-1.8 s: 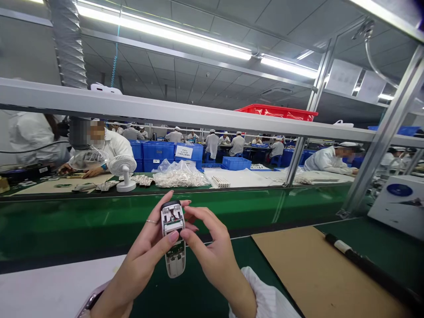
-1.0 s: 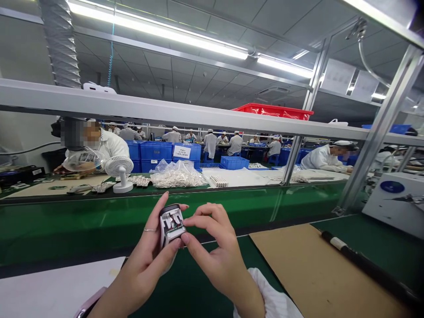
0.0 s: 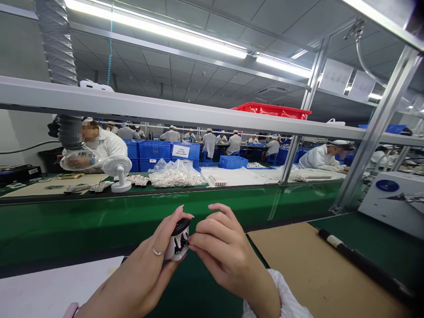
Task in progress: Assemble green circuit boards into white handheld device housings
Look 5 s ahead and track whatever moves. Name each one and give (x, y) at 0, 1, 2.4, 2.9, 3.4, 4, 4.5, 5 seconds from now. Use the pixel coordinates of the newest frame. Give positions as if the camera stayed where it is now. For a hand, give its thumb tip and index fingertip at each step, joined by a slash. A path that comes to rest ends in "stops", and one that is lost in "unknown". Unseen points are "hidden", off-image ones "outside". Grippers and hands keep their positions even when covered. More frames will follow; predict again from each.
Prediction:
white device housing with black tip and fitted circuit board: (178, 240) (169, 259) (158, 266) (166, 261) (170, 264) (171, 268) (167, 265) (162, 266)
left hand: (175, 254)/(180, 209) (174, 219)/(173, 201) (171, 282)/(160, 205) (180, 277)/(174, 207) (182, 282)/(179, 211) (183, 288)/(178, 212) (179, 279)/(174, 209) (174, 277)/(170, 211)
right hand: (195, 243)/(190, 247) (171, 251)/(174, 222) (190, 289)/(187, 257) (185, 273)/(190, 262) (188, 278)/(204, 269) (193, 271)/(198, 263) (188, 280)/(191, 266) (190, 275)/(186, 273)

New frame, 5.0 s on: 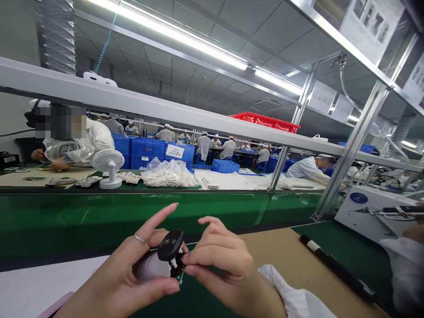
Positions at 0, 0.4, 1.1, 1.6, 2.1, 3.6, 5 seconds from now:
white device housing with black tip and fitted circuit board: (161, 261) (167, 258) (161, 243) (163, 247) (163, 248) (164, 250) (153, 242)
left hand: (171, 272)/(169, 209) (180, 267)/(178, 208) (154, 208)/(154, 198) (161, 210)/(151, 202) (162, 212)/(154, 204) (170, 213)/(162, 205) (158, 200)/(164, 210)
right hand: (189, 268)/(184, 267) (191, 288)/(179, 268) (166, 233)/(169, 213) (167, 234)/(171, 217) (166, 236)/(172, 218) (171, 236)/(174, 215) (163, 236)/(160, 240)

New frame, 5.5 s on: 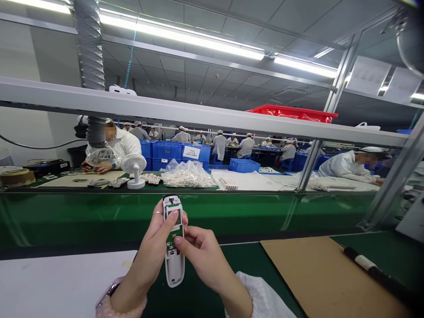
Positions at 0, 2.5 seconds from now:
left hand: (178, 208)/(180, 208) (187, 245)/(186, 227)
right hand: (174, 238)/(169, 239) (239, 294)/(242, 304)

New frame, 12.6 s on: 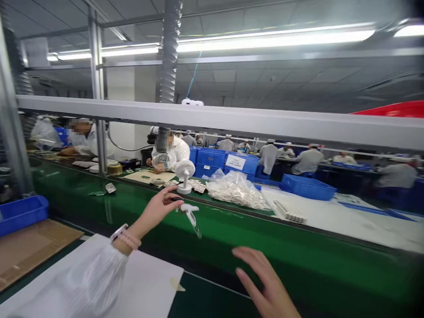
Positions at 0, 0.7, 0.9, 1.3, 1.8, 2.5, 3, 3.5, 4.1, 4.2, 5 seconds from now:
white device housing with black tip: (188, 208) (243, 283) (230, 277) (231, 287) (229, 277) (242, 296) (246, 296) (246, 295) (236, 260) (231, 256) (228, 256)
green circuit board with display: (195, 224) (265, 265) (257, 272) (239, 297) (239, 302) (244, 289) (246, 287) (255, 293) (289, 307) (279, 305) (263, 308)
left hand: (182, 200)/(178, 188) (235, 235)/(240, 235) (227, 230)/(229, 228) (235, 238)/(232, 240) (236, 240)/(224, 216) (244, 246)/(233, 225) (243, 243)/(232, 222) (238, 245)/(227, 222) (245, 266)/(217, 216) (239, 255)/(211, 215) (243, 253)/(210, 219)
right hand: (239, 267)/(232, 251) (271, 248)/(247, 237) (260, 272)/(245, 235) (239, 300)/(239, 260) (238, 303)/(240, 264) (244, 283)/(244, 255) (243, 284)/(249, 248) (250, 294)/(257, 256) (294, 302)/(262, 256) (284, 303)/(256, 254) outside/(255, 258)

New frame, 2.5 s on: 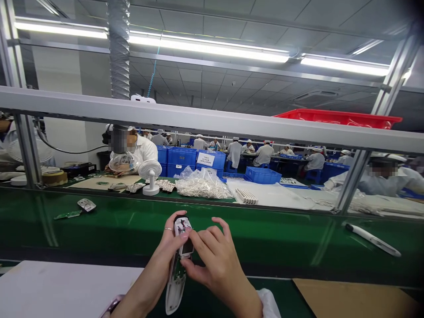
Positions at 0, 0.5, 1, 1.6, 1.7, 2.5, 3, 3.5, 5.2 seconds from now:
white device housing with black tip: (178, 264) (182, 264) (184, 263) (178, 238) (175, 236) (171, 236) (176, 258) (179, 260) hidden
green circuit board with display: (183, 260) (186, 258) (189, 259) (208, 259) (203, 260) (191, 266) (184, 261) (185, 263) hidden
white device housing with wired green circuit board: (86, 205) (86, 205) (86, 205) (86, 205) (86, 205) (86, 205) (86, 205) (86, 205) (157, 212)
left hand: (185, 225)/(183, 211) (184, 223)/(182, 209) (180, 226)/(178, 210) (187, 241)/(166, 206) (183, 234)/(160, 205) (182, 230)/(159, 209) (179, 229)/(171, 204) (189, 231)/(177, 209) unknown
right hand: (185, 256)/(185, 233) (184, 256)/(190, 226) (188, 262)/(192, 229) (210, 254)/(197, 229) (205, 257)/(193, 229) (194, 275)/(191, 232) (185, 267)/(188, 233) (187, 259)/(187, 232) (166, 210)/(168, 209)

